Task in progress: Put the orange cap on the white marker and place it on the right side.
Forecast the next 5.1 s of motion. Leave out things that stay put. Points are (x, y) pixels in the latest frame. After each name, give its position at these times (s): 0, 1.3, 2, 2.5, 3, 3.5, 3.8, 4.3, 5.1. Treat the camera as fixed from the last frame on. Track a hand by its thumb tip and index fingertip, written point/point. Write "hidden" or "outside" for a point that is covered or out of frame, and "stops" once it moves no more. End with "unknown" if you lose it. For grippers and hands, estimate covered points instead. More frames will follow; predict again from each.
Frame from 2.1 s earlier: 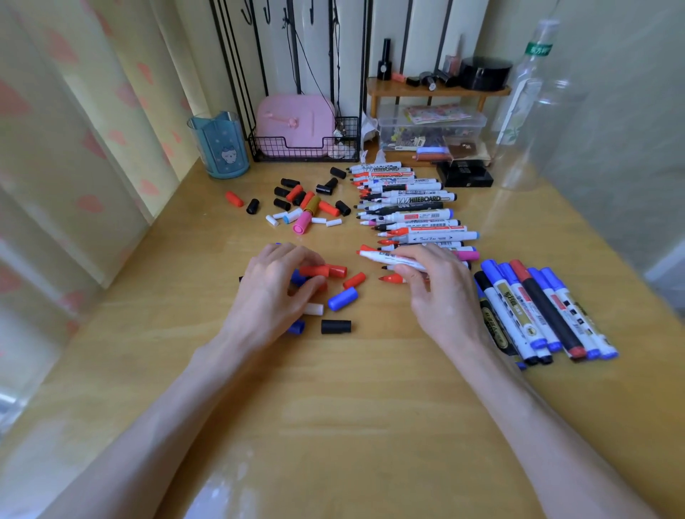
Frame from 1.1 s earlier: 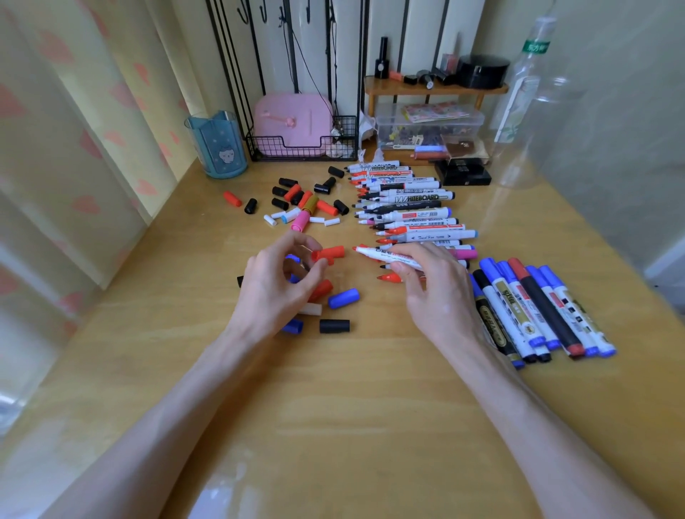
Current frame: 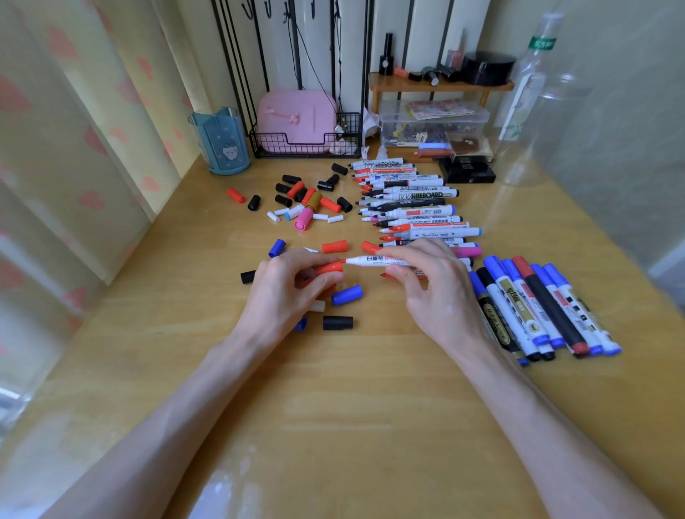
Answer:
white marker with orange tip and black print: (383, 261) (376, 275) (447, 313) hidden hidden hidden hidden hidden hidden
orange cap: (330, 266) (336, 273) (430, 289) (440, 286) hidden hidden hidden hidden hidden
white marker with orange label: (414, 276) (414, 276) (414, 276) (414, 276) (404, 263) (396, 256) (397, 255) (399, 255) (369, 274)
orange cap: (323, 287) (323, 287) (323, 287) (323, 287) (323, 287) (324, 283) (328, 285) (339, 264) (337, 275)
left hand: (339, 275)/(340, 255) (342, 275)/(346, 271) (359, 280)/(363, 264) (332, 270)/(339, 263) (309, 264)/(311, 257) (329, 287)/(318, 276) (331, 289)/(321, 279) (336, 269)/(330, 262) (339, 272)/(342, 266)
right hand: (394, 266)/(383, 248) (382, 278)/(370, 262) (435, 303)/(450, 301) (424, 281)/(425, 261) (397, 263)/(401, 256) (394, 262)/(394, 251) (395, 262)/(394, 251) (399, 259)/(391, 251) (370, 278)/(366, 267)

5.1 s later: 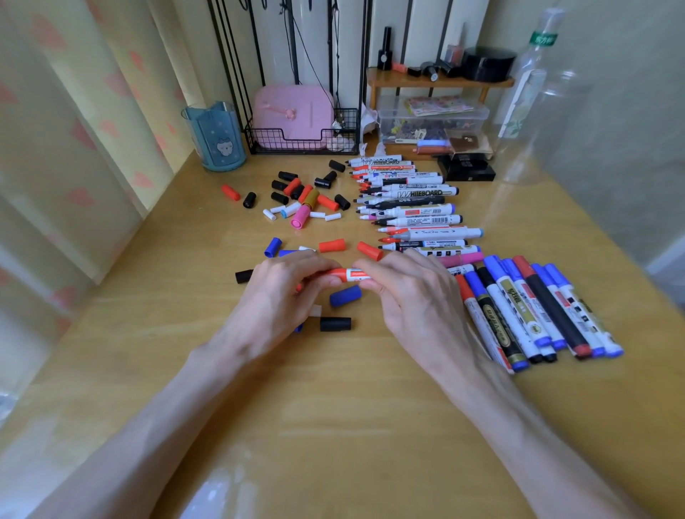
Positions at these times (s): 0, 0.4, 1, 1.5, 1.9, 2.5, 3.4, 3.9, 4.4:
white marker with orange label: (369, 275) (382, 265) (390, 262) (390, 263) (377, 270) (386, 266) (408, 255) (378, 269) (370, 275)
orange cap: hidden hidden (308, 279) (323, 264) (337, 272) (314, 268) (316, 287) stops
orange cap: (333, 245) (333, 245) (333, 245) (333, 245) (333, 245) (333, 245) (338, 245) (331, 272) (334, 277)
left hand: (337, 272)/(340, 266) (329, 266)/(332, 264) (318, 289)/(300, 275) (316, 273)/(306, 268) (330, 276)/(336, 267) (321, 269)/(322, 261) (337, 250)/(333, 243) (335, 276)/(336, 268) (338, 280)/(338, 273)
right hand: (369, 278)/(364, 267) (390, 268)/(377, 252) (394, 269)/(385, 249) (393, 269)/(383, 246) (378, 275)/(369, 256) (389, 272)/(379, 253) (409, 261)/(400, 242) (384, 274)/(369, 256) (382, 279)/(364, 263)

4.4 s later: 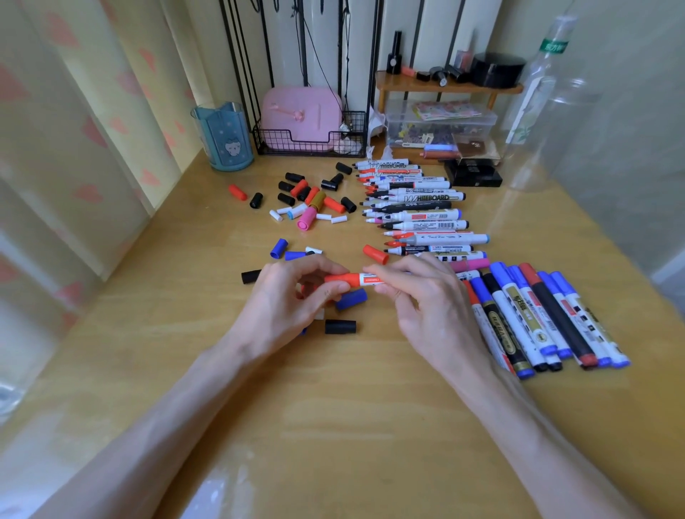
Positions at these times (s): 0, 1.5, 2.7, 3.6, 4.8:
white marker with orange label: (376, 279) (423, 255) (383, 276) (405, 262) (398, 263)
orange cap: (375, 254) (361, 257) (341, 278) hidden hidden
orange cap: (333, 204) (333, 204) (333, 204) (333, 204) (321, 252)
left hand: (344, 283)/(344, 276) (350, 263)/(349, 255) (340, 276)/(350, 273) (324, 239)/(330, 233) (322, 257)/(315, 250)
right hand: (388, 283)/(371, 267) (424, 263)/(414, 244) (388, 282)/(375, 263) (403, 269)/(397, 248) (394, 269)/(393, 253)

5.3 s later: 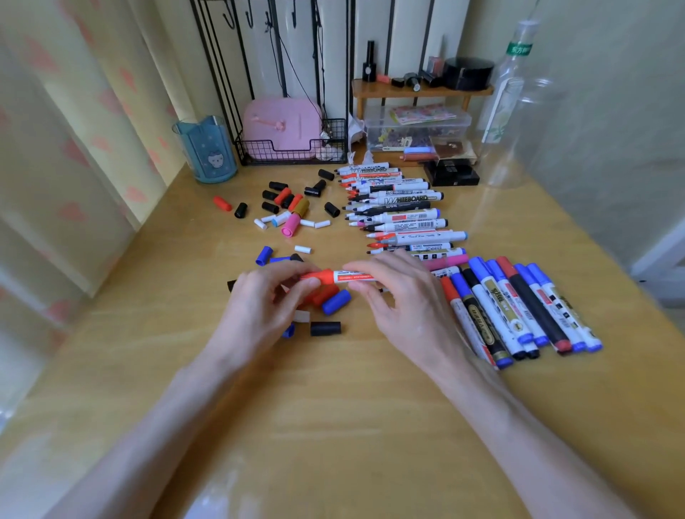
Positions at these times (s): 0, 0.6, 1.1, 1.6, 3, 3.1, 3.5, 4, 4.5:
white marker with orange label: (359, 276) (375, 266) (357, 281) (380, 267) (383, 264) (380, 265) (369, 272) (355, 282) (358, 283)
orange cap: (318, 277) (304, 276) (313, 284) (315, 265) stops
orange cap: (222, 203) (222, 203) (222, 203) (222, 203) (238, 212) (260, 223) (304, 268) (313, 285) (321, 286)
left hand: (314, 280)/(317, 279) (301, 282)/(305, 272) (322, 289)/(327, 271) (308, 264)/(317, 255) (225, 214)/(225, 200) (246, 224)/(249, 211) (292, 273)/(298, 253) (306, 284)/(314, 277) (318, 283)/(322, 280)
right hand: (355, 281)/(352, 267) (374, 273)/(367, 259) (353, 284)/(348, 272) (378, 274)/(373, 258) (377, 270)/(376, 255) (375, 270)/(371, 256) (363, 278)/(358, 265) (351, 287)/(345, 275) (358, 289)/(347, 275)

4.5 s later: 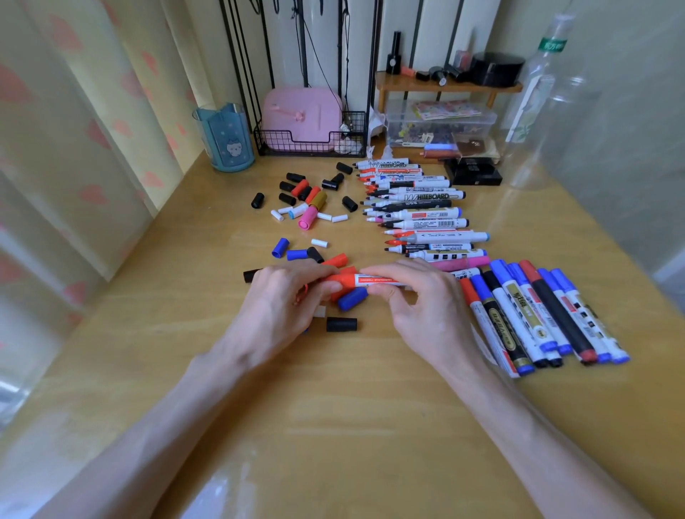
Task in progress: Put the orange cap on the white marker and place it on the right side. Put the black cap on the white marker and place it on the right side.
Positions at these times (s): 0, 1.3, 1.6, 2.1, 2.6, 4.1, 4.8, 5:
white marker with orange label: (378, 280) (494, 334) (478, 387) stops
orange cap: (340, 281) (460, 306) (456, 300) hidden hidden hidden hidden hidden
white marker with black tip: hidden (438, 285) (438, 285) (408, 283) (391, 270) (391, 277) (383, 275) (383, 271)
black cap: (341, 324) (341, 324) (341, 324) (341, 325) (333, 283) (337, 323) stops
black cap: (249, 276) (249, 276) (249, 276) (249, 276) (249, 276) (249, 276) (304, 267) (323, 275)
left hand: (337, 279)/(341, 275) (355, 285)/(374, 282) (325, 280)/(344, 278) (345, 337)/(341, 317) (337, 291)/(331, 283) (340, 329)/(336, 306) (307, 267)/(307, 258) (326, 284)/(330, 268)
right hand: (376, 286)/(367, 272) (457, 321)/(461, 305) (440, 311)/(445, 291) (407, 287)/(406, 277) (391, 271)/(382, 263) (395, 283)/(395, 272) (390, 281)/(388, 268) (398, 273)/(393, 261)

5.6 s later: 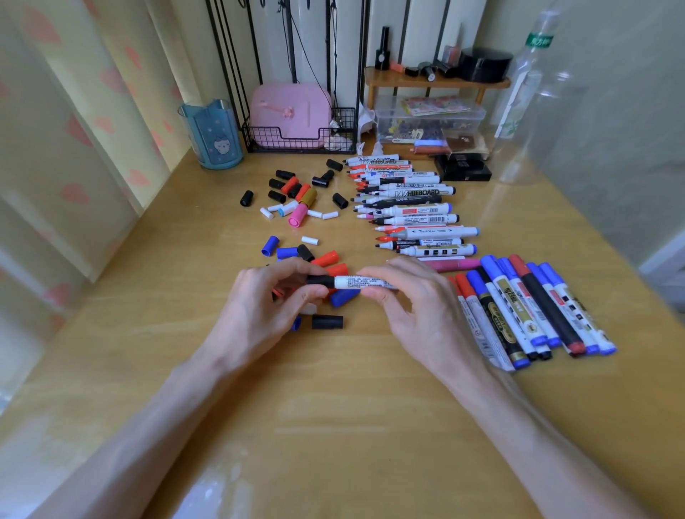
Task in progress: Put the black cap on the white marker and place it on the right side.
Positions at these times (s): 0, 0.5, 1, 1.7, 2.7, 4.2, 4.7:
white marker with black tip: (364, 282) (364, 282) (383, 260) (377, 269) (355, 282) (368, 270) (357, 284)
black cap: (320, 281) (321, 280) (241, 256) hidden hidden hidden hidden
black cap: hidden hidden (257, 304) (258, 305) (312, 283) (340, 317) (340, 317)
black cap: hidden hidden (263, 290) hidden hidden (297, 276) (313, 285)
left hand: (322, 290)/(328, 277) (322, 281)/(332, 275) (242, 264)/(245, 254) (253, 320)/(263, 299) (319, 294)/(324, 270) (302, 285)/(296, 273) (321, 295)/(322, 279)
right hand: (368, 285)/(364, 269) (370, 283)/(363, 269) (401, 266)/(393, 247) (392, 274)/(383, 256) (365, 285)/(358, 265) (379, 275)/(374, 257) (367, 285)/(361, 268)

